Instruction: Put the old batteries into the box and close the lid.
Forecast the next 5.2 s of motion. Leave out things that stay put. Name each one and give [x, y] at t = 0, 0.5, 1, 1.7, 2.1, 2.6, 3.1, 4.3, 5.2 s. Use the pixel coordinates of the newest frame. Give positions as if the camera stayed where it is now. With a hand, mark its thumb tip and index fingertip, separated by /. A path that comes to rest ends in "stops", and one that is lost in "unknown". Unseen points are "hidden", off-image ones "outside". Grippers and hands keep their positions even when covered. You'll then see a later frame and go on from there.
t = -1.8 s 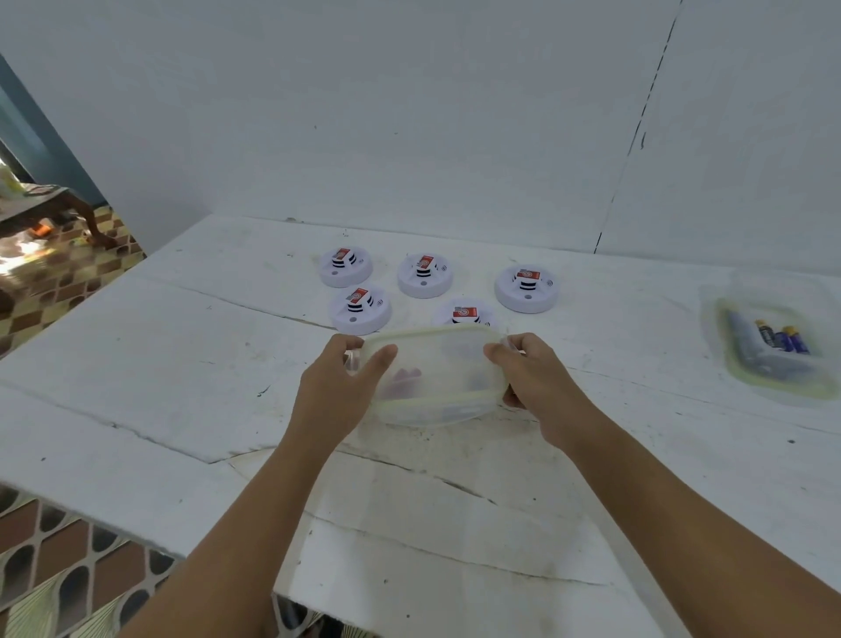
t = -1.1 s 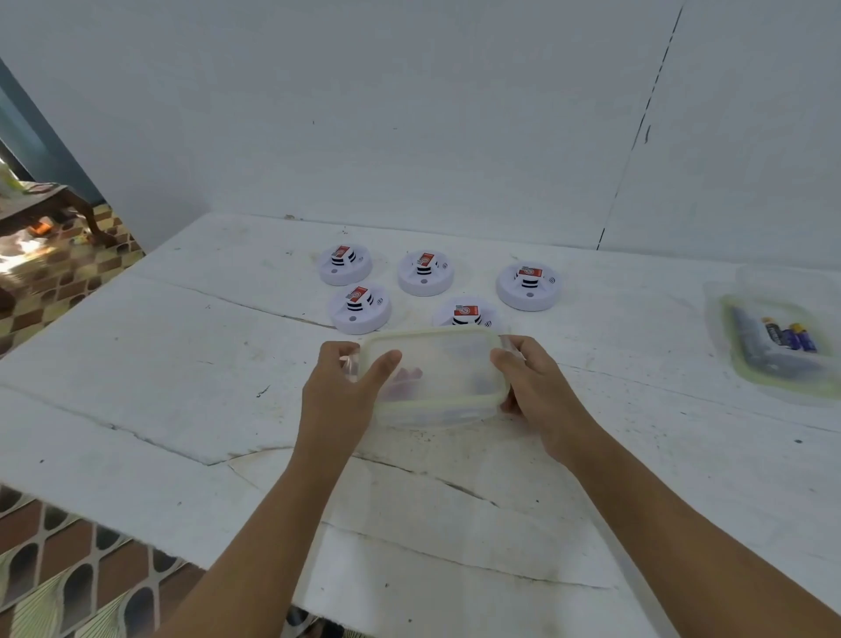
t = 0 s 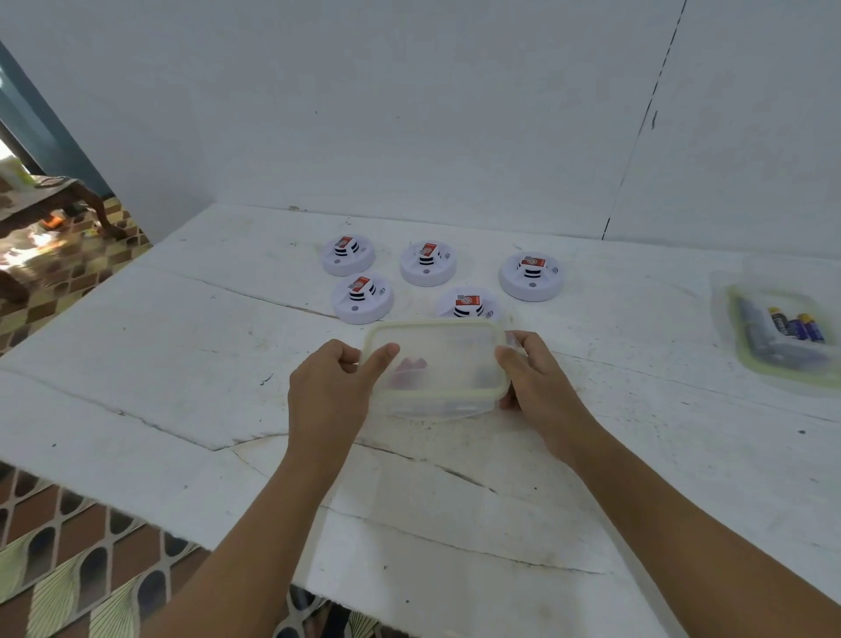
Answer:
lidded clear plastic box with reddish batteries: [438, 366] [433, 369] [432, 368] [432, 369] [431, 369] [425, 371] [413, 390] stops
left hand: [389, 341]/[364, 367] [376, 356]/[367, 370] [373, 357]/[362, 377] [374, 354]/[360, 383] [374, 349]/[353, 368] [411, 377]/[373, 404] [368, 360]/[355, 355] [368, 387]/[360, 396] [369, 384]/[360, 397]
right hand: [500, 345]/[491, 341] [501, 344]/[478, 347] [506, 343]/[494, 378] [508, 344]/[510, 400] [497, 347]/[499, 337] [443, 333]/[444, 317] [428, 354]/[444, 355] [431, 354]/[457, 366] [438, 350]/[452, 369]

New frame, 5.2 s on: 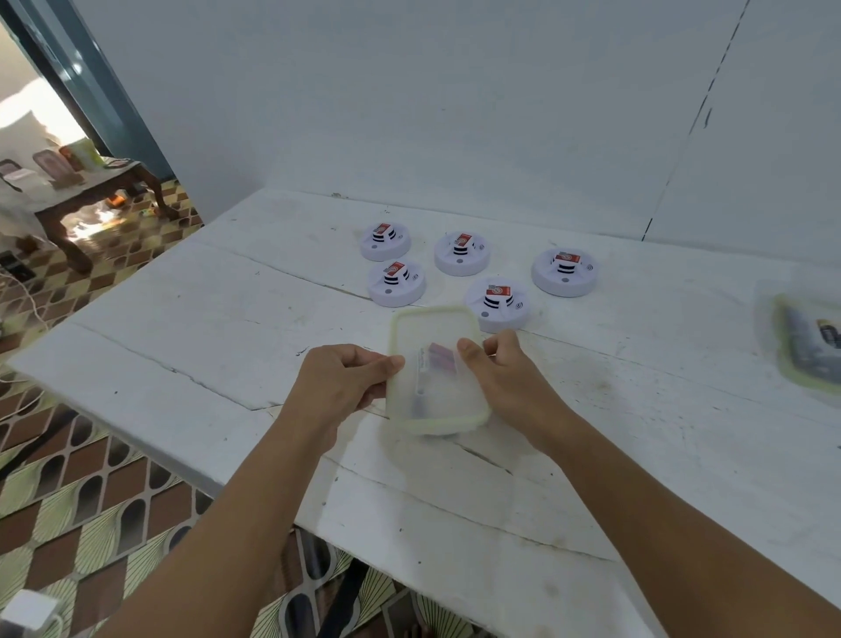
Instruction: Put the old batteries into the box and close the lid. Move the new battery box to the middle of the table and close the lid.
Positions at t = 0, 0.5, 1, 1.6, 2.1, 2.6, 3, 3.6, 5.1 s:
lidded clear plastic box with reddish batteries: [436, 371] [484, 383] [621, 374] [676, 302] [677, 289] stops
clear plastic box with blue AA batteries: [819, 329] [819, 329] [819, 329] [819, 329] [819, 329] [819, 329] outside [801, 385] [487, 362]
clear plastic lid with green rim: [813, 346] [813, 346] [813, 346] [813, 346] [813, 346] [813, 346] [813, 346] [783, 415] [654, 405]
left hand: [398, 361]/[389, 372] [454, 381]/[433, 376] [588, 355]/[566, 351] [647, 284]/[626, 289] [654, 273]/[633, 275] [748, 299]/[731, 302] [798, 370]/[781, 388] [740, 379]/[732, 400] [430, 335]/[417, 345]
right hand: [466, 333]/[478, 354] [515, 351]/[535, 373] [662, 360]/[677, 379] [722, 287]/[701, 302] [720, 273]/[698, 292] outside outside [772, 380]/[756, 412] [568, 353]/[569, 371]

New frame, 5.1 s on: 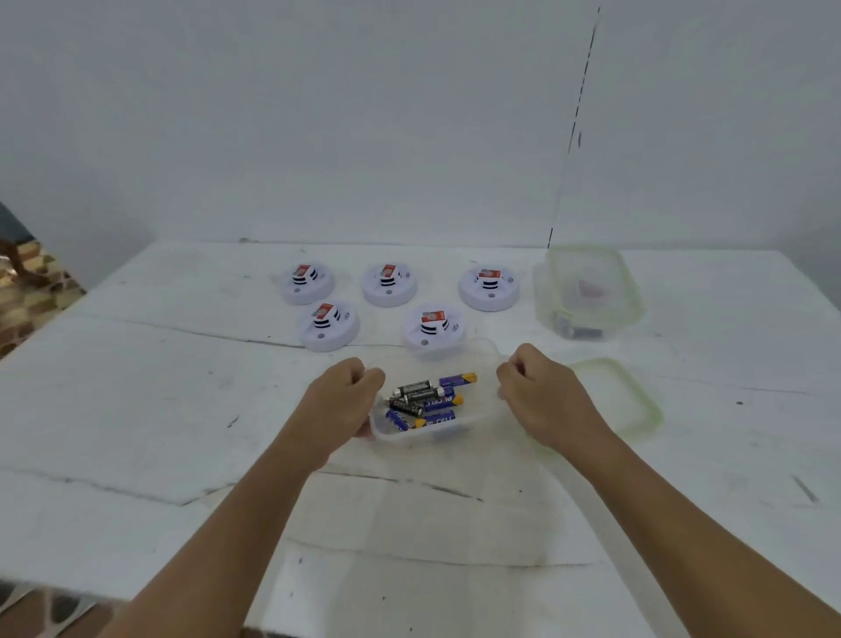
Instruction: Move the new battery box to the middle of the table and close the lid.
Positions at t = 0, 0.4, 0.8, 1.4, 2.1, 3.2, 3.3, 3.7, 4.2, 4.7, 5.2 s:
clear plastic box with blue AA batteries: [435, 392] [406, 402] [415, 404] [415, 404] [415, 404] [407, 413] stops
clear plastic lid with green rim: [598, 401] [598, 401] [598, 401] [547, 350] [491, 294] [408, 395] stops
left hand: [373, 376]/[361, 390] [344, 389]/[327, 406] [396, 337]/[360, 354] [417, 333]/[389, 361] [418, 301]/[416, 344] [345, 386]/[328, 411] [345, 386]/[330, 412] [345, 389]/[313, 399] [346, 394]/[336, 421] [343, 405]/[336, 417] [341, 404]/[336, 418]
right hand: [509, 368]/[513, 385] [483, 364]/[492, 384] [485, 432]/[517, 402] [536, 350]/[552, 362] [590, 249]/[589, 261] [471, 352]/[469, 359] [471, 352]/[467, 359] [472, 353]/[463, 365] [473, 355]/[454, 366] [471, 356]/[448, 366] [470, 358]/[451, 388]

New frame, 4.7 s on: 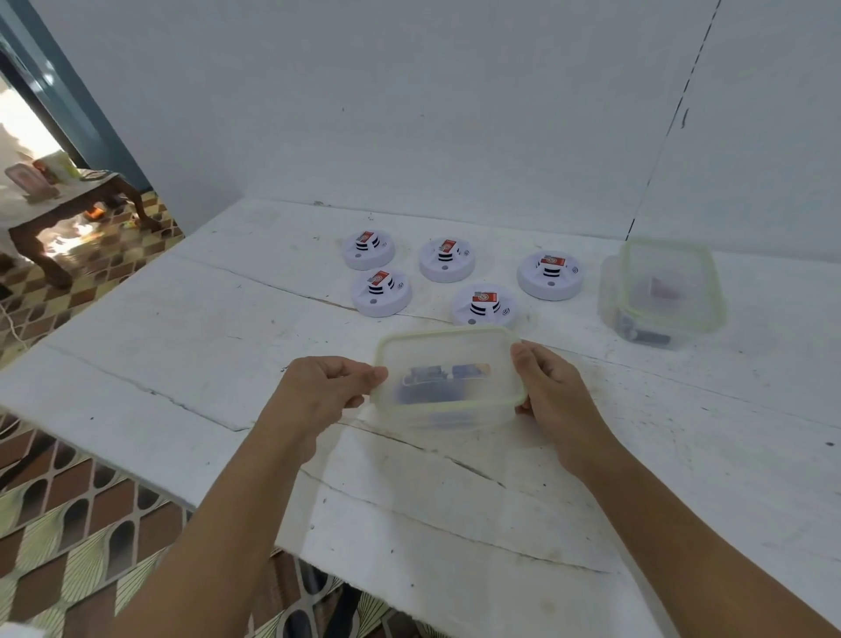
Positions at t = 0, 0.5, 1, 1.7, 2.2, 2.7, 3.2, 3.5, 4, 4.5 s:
clear plastic lid with green rim: [449, 371] [446, 370] [447, 371] [450, 372] [462, 384] [453, 387] stops
left hand: [384, 369]/[376, 378] [382, 367]/[376, 380] [383, 366]/[378, 380] [449, 398]/[414, 403] [426, 391]/[410, 369] [412, 362]/[399, 346] [417, 373]/[394, 394] stops
right hand: [518, 342]/[492, 348] [516, 343]/[492, 371] [520, 344]/[526, 396] [469, 331]/[465, 304] [470, 353]/[474, 347] [474, 365]/[490, 376] [483, 352]/[471, 345] [481, 350]/[472, 343] [481, 352]/[476, 344] [484, 355]/[510, 406]

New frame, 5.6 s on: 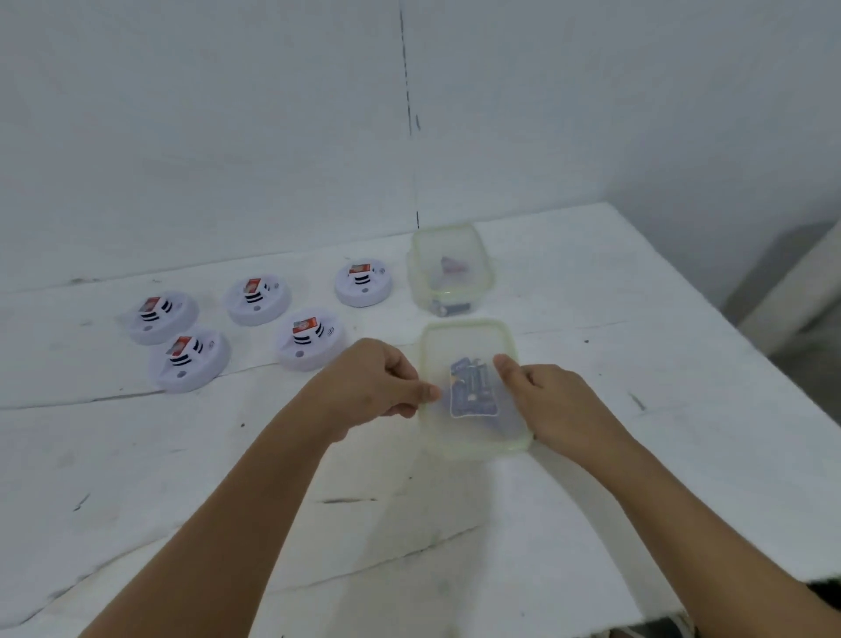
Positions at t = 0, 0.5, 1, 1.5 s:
clear plastic box with blue AA batteries: [473, 392] [578, 344] [573, 288] [552, 258]
clear plastic lid with green rim: [473, 387] [580, 338] [575, 282] [553, 251]
left hand: [443, 389]/[416, 394] [548, 325]/[529, 322] [594, 327]/[543, 302] [575, 284]/[533, 269]
right hand: [499, 353]/[522, 406] [617, 312]/[625, 364] [602, 259]/[607, 299] [573, 228]/[579, 266]

